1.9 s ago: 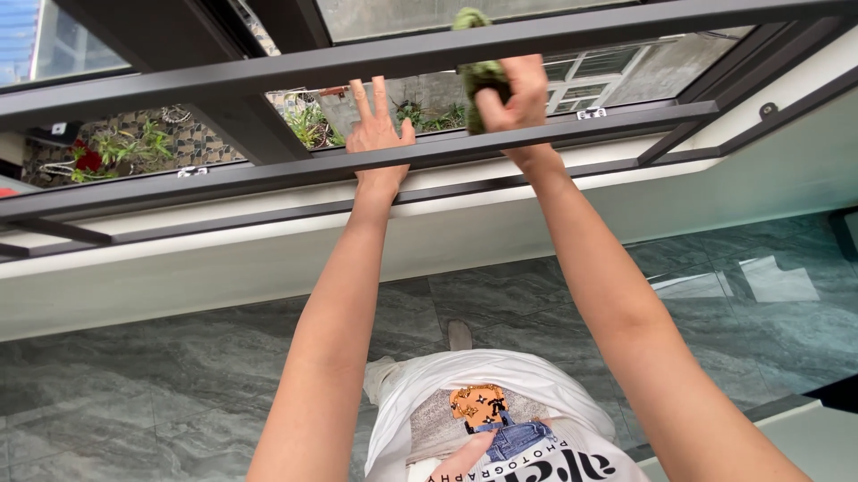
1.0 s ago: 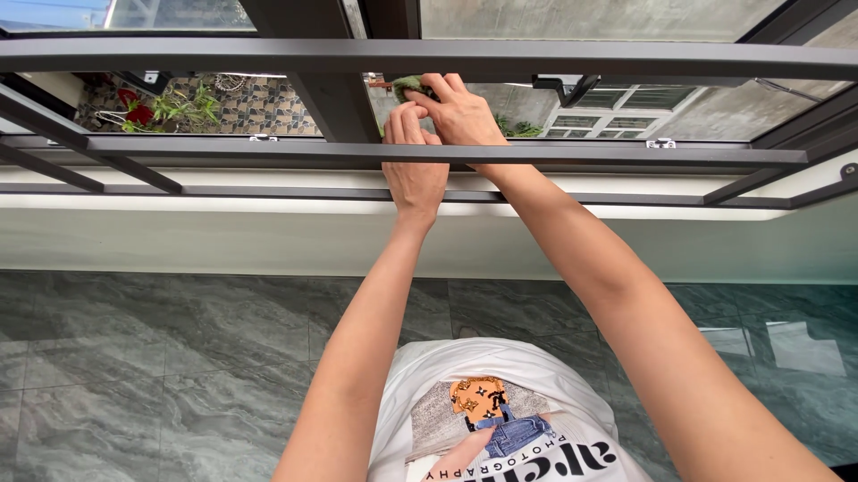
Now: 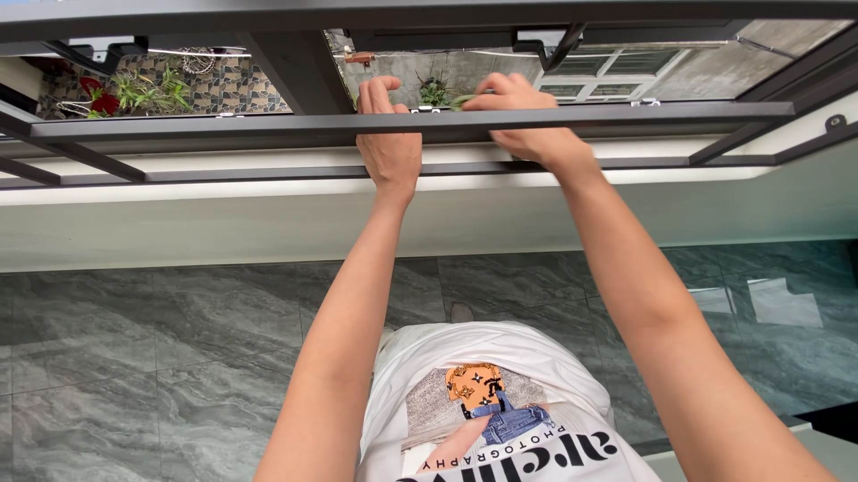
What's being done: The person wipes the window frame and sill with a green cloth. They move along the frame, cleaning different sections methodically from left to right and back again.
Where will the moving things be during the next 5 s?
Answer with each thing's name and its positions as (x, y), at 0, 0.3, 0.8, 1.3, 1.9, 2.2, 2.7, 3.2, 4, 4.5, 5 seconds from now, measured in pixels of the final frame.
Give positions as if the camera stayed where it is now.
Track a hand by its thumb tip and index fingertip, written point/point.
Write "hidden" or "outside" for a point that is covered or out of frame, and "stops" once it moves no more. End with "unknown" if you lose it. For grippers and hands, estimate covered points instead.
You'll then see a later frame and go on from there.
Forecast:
green cloth: (465, 102) (449, 102) (433, 98) (587, 94) (501, 99) (455, 101) (374, 104) (400, 105) (443, 106) (567, 100) (565, 97)
left hand: (391, 114)/(393, 86) (389, 110)/(389, 92) (387, 107)/(391, 97) (367, 103)/(374, 98) (383, 123)/(396, 100) (323, 142)/(269, 133) (345, 118)/(289, 94) (354, 107)/(286, 93) (346, 113)/(290, 91) (342, 113)/(292, 90) (339, 130)/(307, 107)
right hand: (492, 118)/(468, 111) (474, 112)/(454, 110) (457, 107)/(444, 108) (604, 95)/(597, 99) (456, 123)/(448, 119) (479, 114)/(461, 108) (384, 122)/(368, 124) (381, 124)/(368, 123) (468, 117)/(448, 113) (601, 113)/(571, 102) (583, 105)/(570, 98)

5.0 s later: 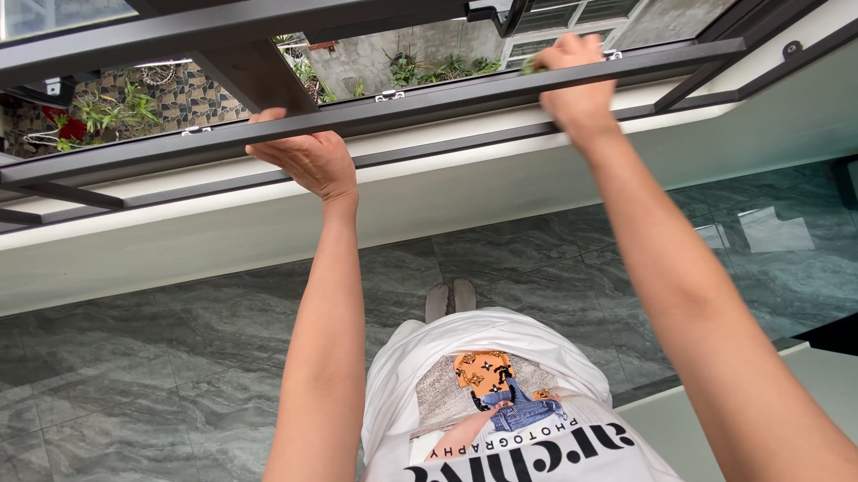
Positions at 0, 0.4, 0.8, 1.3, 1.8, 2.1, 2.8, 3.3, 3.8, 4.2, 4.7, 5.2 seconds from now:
green cloth: (532, 64) (403, 80) (538, 53) (505, 58) (417, 67) (541, 46) (527, 96) (507, 93) (570, 85) (515, 97) (588, 115) (527, 48)
left hand: (303, 133)/(264, 114) (383, 105)/(380, 67) (377, 98)/(364, 77) (378, 94)/(365, 77) (377, 92)/(367, 74) (375, 92)/(365, 74) (380, 90)/(374, 75) (378, 88)/(372, 75) (378, 90)/(370, 72) (375, 88)/(372, 76) (376, 86)/(372, 73) (373, 93)/(370, 77)
right hand: (552, 70)/(537, 65) (429, 95)/(410, 92) (573, 67)/(544, 57) (526, 62)/(515, 60) (438, 79)/(422, 71) (565, 54)/(549, 49) (562, 127)/(526, 94) (524, 124)/(501, 94) (591, 112)/(569, 80) (534, 135)/(512, 97) (596, 147)/(599, 83) (548, 105)/(522, 39)

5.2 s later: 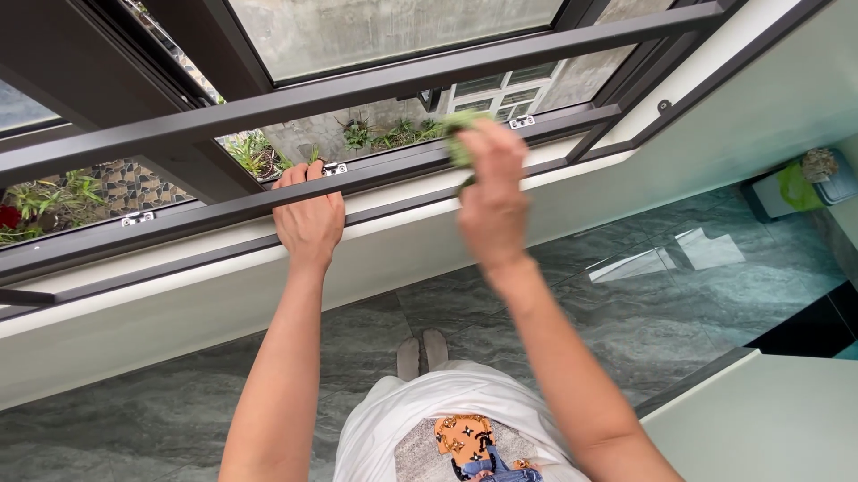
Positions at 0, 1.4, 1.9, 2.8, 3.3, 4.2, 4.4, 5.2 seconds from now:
green cloth: (461, 138) (322, 195) (590, 131) (454, 150) (532, 130) (573, 120) (530, 129) (578, 116)
left hand: (324, 177)/(320, 162) (335, 190)/(328, 175) (395, 235)/(409, 210) (306, 144)/(308, 186) (292, 146)/(310, 182) (297, 144)/(309, 185) stops
right hand: (488, 184)/(455, 132) (373, 215)/(320, 188) (607, 154)/(593, 116) (486, 163)/(452, 136) (550, 152)/(534, 113) (589, 138)/(573, 106) (544, 151)/(534, 114) (596, 135)/(579, 103)

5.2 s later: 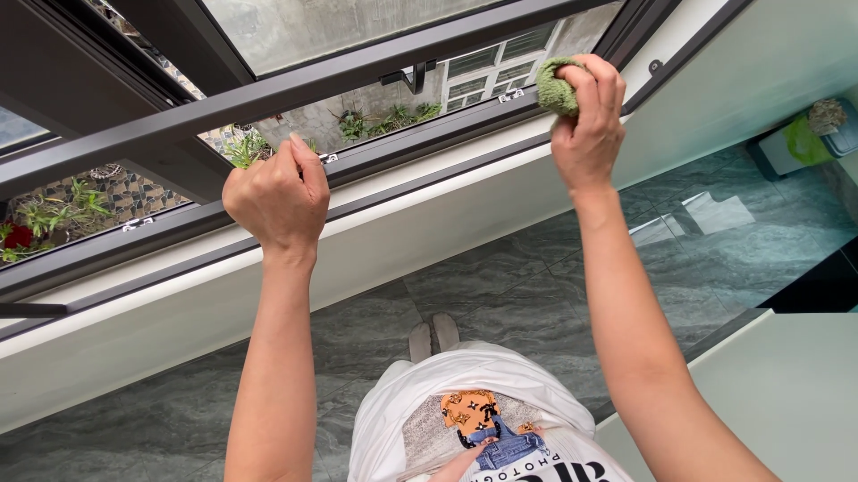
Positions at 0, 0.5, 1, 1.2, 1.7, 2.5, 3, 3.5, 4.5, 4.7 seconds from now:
green cloth: (558, 87) (404, 132) (609, 111) (589, 115) (591, 117) (601, 110) (580, 119) (591, 121) stops
left hand: (288, 139)/(300, 177) (282, 135)/(292, 170) (282, 131)/(295, 167) (281, 131)/(294, 168) (377, 197)/(374, 168) (327, 166)/(323, 190) (326, 169)/(324, 190) (328, 171)/(327, 194) (328, 174)/(317, 166) (327, 174)/(314, 159)
right hand: (577, 104)/(556, 73) (433, 163)/(405, 130) (608, 149)/(622, 90) (593, 145)/(585, 100) (599, 153)/(589, 105) (612, 142)/(605, 93) (593, 146)/(585, 101) (567, 114)/(581, 113) (578, 118)/(591, 105) (573, 119)/(590, 104)

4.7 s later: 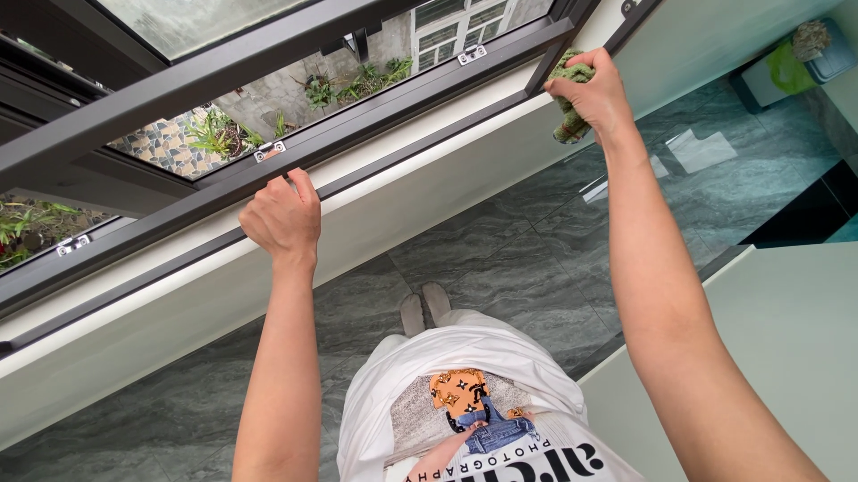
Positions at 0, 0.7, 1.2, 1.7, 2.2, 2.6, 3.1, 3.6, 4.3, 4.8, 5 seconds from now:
green cloth: (570, 94) (571, 96) (571, 98) (571, 97) (570, 97) (568, 101) (568, 100) (600, 76) (601, 39) (492, 130) (477, 55)
left hand: (284, 173)/(269, 158) (284, 174)/(270, 157) (284, 177)/(274, 158) (283, 176)/(272, 160) (283, 175)/(275, 160) (285, 176)/(277, 158) (286, 177)/(275, 158) (292, 178)/(278, 165) (291, 181)/(276, 163) (297, 176)/(303, 209) (293, 182)/(278, 168)
right hand: (551, 87)/(569, 68) (560, 78)/(569, 69) (559, 82)/(569, 72) (559, 81)/(569, 74) (562, 82)/(570, 72) (559, 85)/(571, 74) (568, 81)/(575, 75) (596, 67)/(603, 53) (597, 53)/(605, 20) (491, 138)/(489, 110) (486, 78)/(478, 44)

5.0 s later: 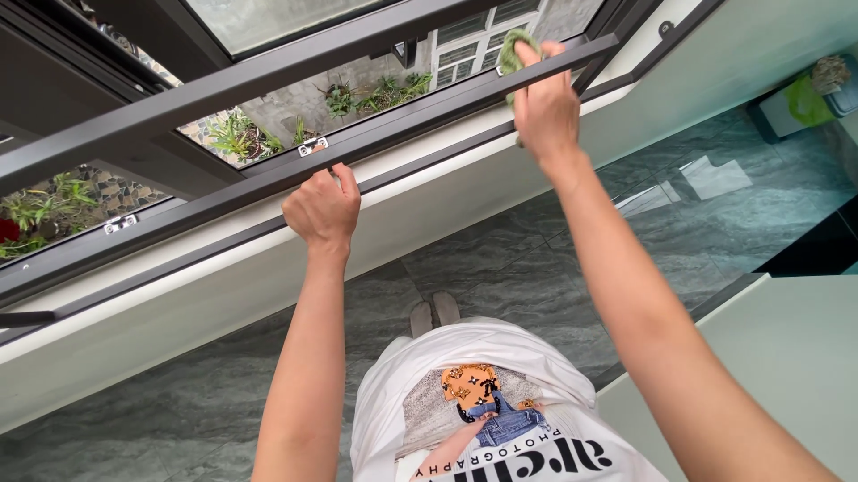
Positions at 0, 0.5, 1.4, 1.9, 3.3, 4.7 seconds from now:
green cloth: (515, 56) (490, 75) (488, 87) (372, 177) (279, 167) (314, 153)
left hand: (329, 167)/(314, 152) (329, 171)/(313, 156) (275, 212)/(271, 204) (263, 218)/(271, 215) (274, 221)/(274, 215) (273, 218)/(277, 219)
right hand: (521, 79)/(517, 46) (502, 83)/(498, 77) (496, 93)/(495, 86) (332, 155)/(333, 157) (305, 172)/(289, 176) (339, 157)/(318, 163)

